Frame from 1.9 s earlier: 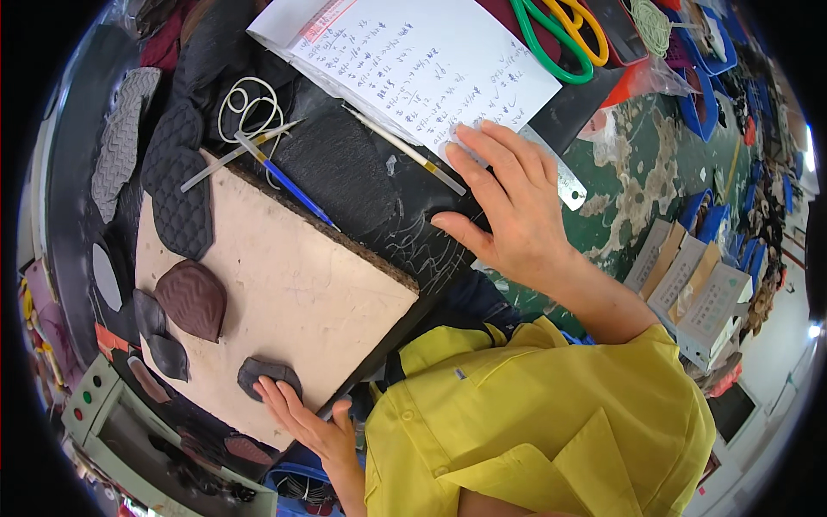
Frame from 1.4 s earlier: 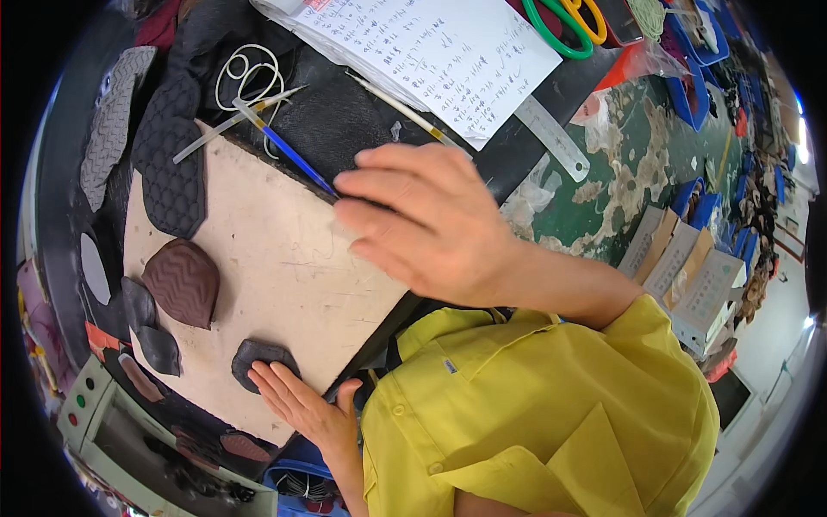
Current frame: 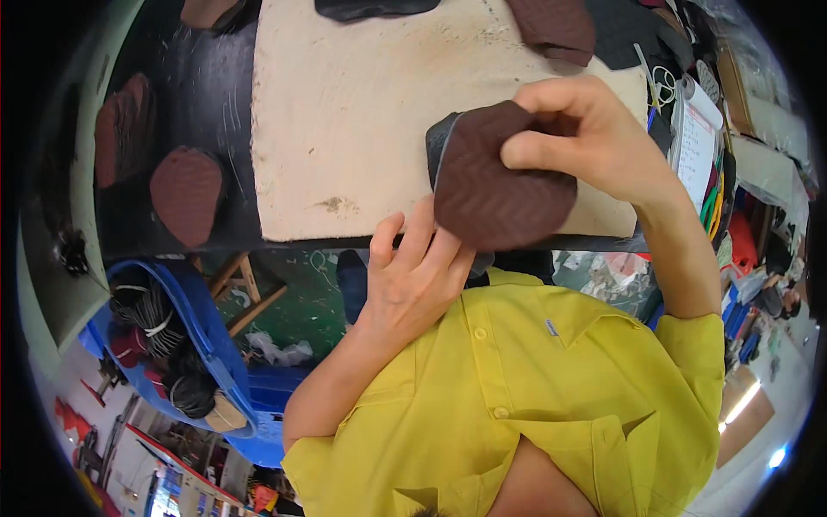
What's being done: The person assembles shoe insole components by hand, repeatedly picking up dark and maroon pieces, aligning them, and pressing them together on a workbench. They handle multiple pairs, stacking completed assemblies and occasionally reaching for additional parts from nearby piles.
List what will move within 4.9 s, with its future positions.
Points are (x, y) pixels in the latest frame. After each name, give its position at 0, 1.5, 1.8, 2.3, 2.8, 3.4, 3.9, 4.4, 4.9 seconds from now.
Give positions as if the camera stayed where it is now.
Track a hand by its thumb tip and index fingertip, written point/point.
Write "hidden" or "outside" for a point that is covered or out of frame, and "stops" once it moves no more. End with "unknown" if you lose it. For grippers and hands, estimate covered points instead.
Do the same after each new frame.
maroon quilted insole piece: (501, 178) (488, 155) (484, 166) (465, 175) (452, 221) (473, 269) (495, 270) (181, 192) (181, 192)
maroon quilted insole piece: (553, 23) (553, 23) (553, 23) (553, 23) (553, 23) (553, 23) (553, 23) (541, 12) (579, 21)
left hand: (466, 240)/(465, 220) (467, 198)/(469, 173) (497, 209)/(461, 149) (513, 271)/(514, 197) (430, 205)/(434, 169) (442, 261)/(468, 249) (434, 272)/(462, 258) (197, 188)/(172, 182) (464, 272)/(463, 178)
right hand: (511, 147)/(506, 137) (481, 148)/(477, 120) (530, 168)/(538, 153) (527, 158)/(545, 155) (534, 209)/(549, 210) (537, 250)/(543, 249) (516, 275)/(514, 252) (552, 16)/outside (588, 16)/outside

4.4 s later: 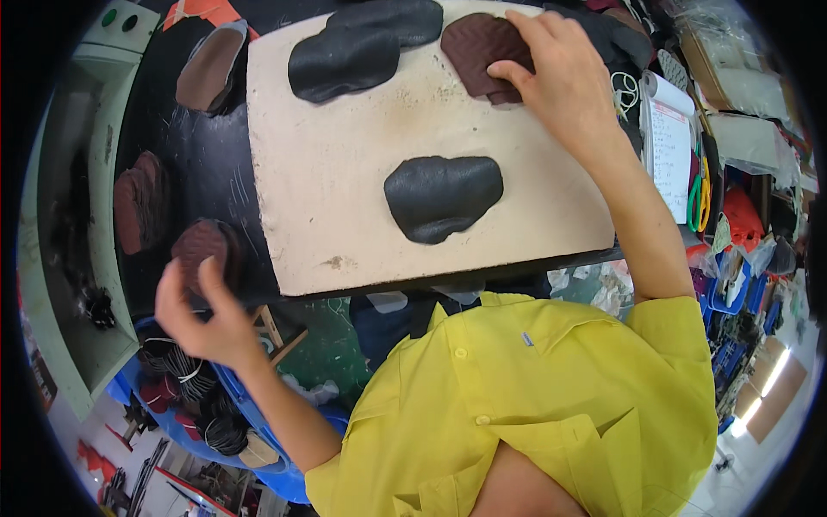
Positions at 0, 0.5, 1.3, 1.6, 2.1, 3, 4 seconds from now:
maroon quilted insole piece: (483, 54) (520, 54) (487, 258) (448, 205) (440, 202) (439, 205) (442, 236)
black leather insole piece: (442, 196) (442, 200) (405, 170) (405, 170) (405, 170) hidden (456, 233)
left hand: (216, 261)/(194, 258) (456, 307)/(440, 226) (441, 282)/(438, 265) (414, 235)/(384, 219) (407, 234)/(368, 218) (479, 265)/(416, 200) (400, 261)/(399, 237)
right hand: (494, 56)/(513, 22) (525, 47)/(508, 32) (485, 246)/(487, 218) (448, 192)/(458, 181) (439, 186)/(452, 175) (476, 189)/(487, 182) (466, 240)/(475, 193)

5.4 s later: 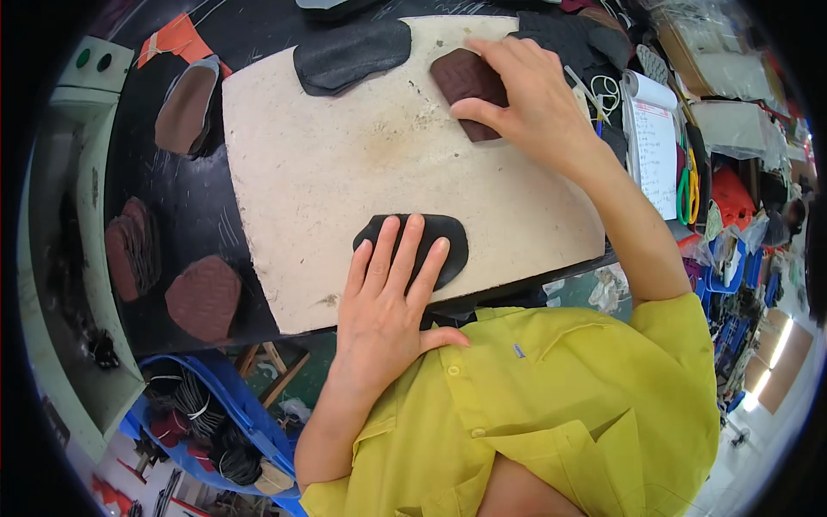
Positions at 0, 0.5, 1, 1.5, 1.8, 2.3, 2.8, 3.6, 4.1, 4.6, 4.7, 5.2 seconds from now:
maroon quilted insole piece: (468, 88) (466, 228) (466, 323) (456, 317) (415, 250) (404, 247) (404, 243) (407, 244) (396, 277) (408, 338) (430, 345) (397, 335)
black leather insole piece: (411, 251) (382, 212) (382, 212) (382, 212) (382, 212) (382, 212) (382, 212) (408, 230) (425, 242) (425, 344) (423, 339) (412, 312)
black leather insole piece: hidden hidden hidden hidden hidden hidden hidden hidden hidden hidden (428, 327) (406, 203)
left hand: (466, 346)/(437, 241) (424, 264)/(419, 230) (443, 334)/(425, 323) (412, 325)/(402, 313) (378, 277)/(349, 258) (379, 275)/(340, 263) (410, 279)/(382, 246) (466, 311)/(426, 234) (419, 301)/(349, 241) (406, 333)/(402, 307) (417, 345)/(423, 322) (388, 341)/(375, 332)
right hand: (470, 88)/(479, 51) (467, 228)/(455, 204) (471, 321)/(459, 305) (454, 295)/(446, 276) (412, 232)/(423, 218) (401, 233)/(419, 214) (404, 234)/(404, 214) (454, 229)/(462, 218) (460, 249)/(458, 241) (453, 319)/(446, 306) (444, 307)/(443, 305) (433, 320)/(403, 255)

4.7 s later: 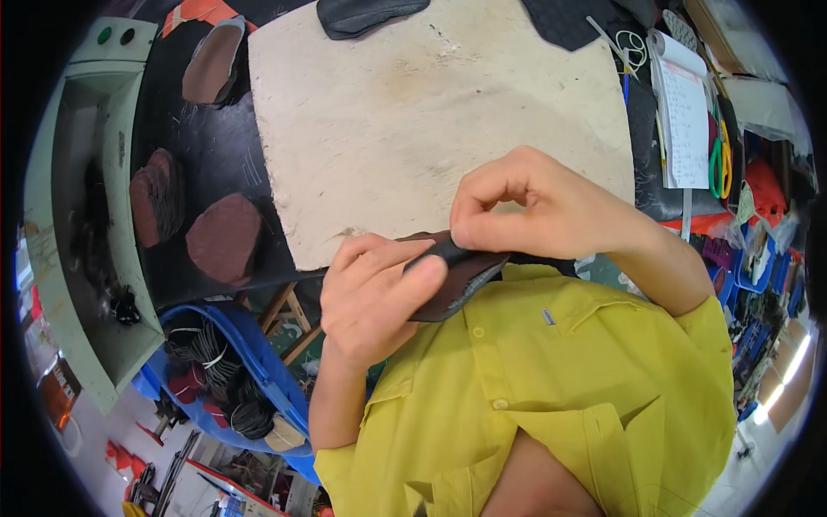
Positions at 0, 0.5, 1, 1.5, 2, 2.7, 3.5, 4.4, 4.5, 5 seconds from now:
maroon quilted insole piece: (446, 282) (417, 265) (447, 277) (210, 237) stops
maroon quilted insole piece: hidden hidden hidden hidden hidden hidden hidden outside (504, 27) (489, 65)
bunch of grey-backed maroon pieces: hidden outside outside outside outside outside outside outside (559, 21) (560, 43)
black leather insole piece: (440, 276) (430, 249) (431, 253) hidden hidden hidden hidden hidden hidden hidden
black leather insole piece: (442, 251) (424, 124) (424, 124) (444, 145) (447, 153) (437, 165) stops
left hand: (433, 282)/(439, 251) (403, 277)/(389, 263) (419, 281)/(405, 276) (234, 242)/(194, 240) (502, 271)/(454, 158) (497, 265)/(447, 167) (495, 267)/(443, 177) (495, 260)/(447, 165) (498, 256)/(451, 164) (496, 260)/(464, 162)
right hand: (463, 239)/(463, 239) (450, 251)/(421, 178) (439, 249)/(440, 239) (471, 174)/(461, 155) outside outside outside outside (555, 58)/(542, 10) (498, 67)/(479, 25)

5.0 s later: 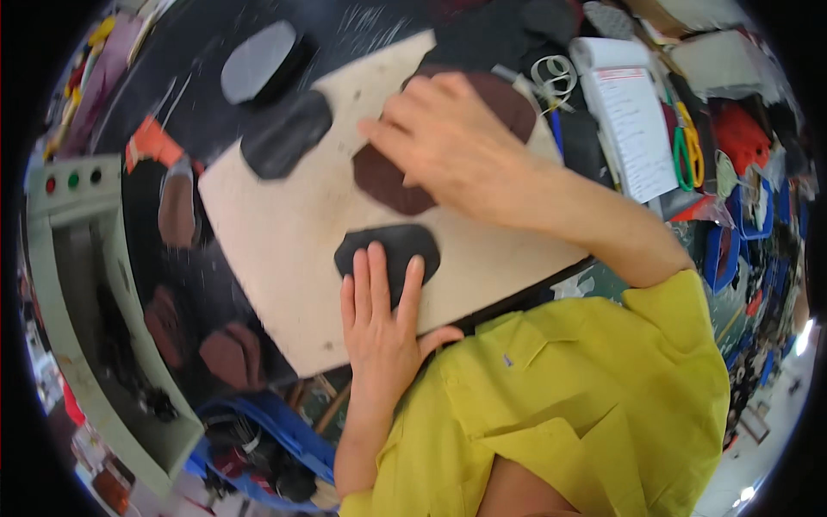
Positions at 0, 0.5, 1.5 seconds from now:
maroon quilted insole piece: (398, 174) (416, 279) (402, 282)
left hand: (462, 337)/(408, 263) (397, 325)/(393, 304) (397, 343)/(400, 333)
right hand: (409, 168)/(375, 138) (443, 293)/(401, 241) (397, 282)/(411, 274)

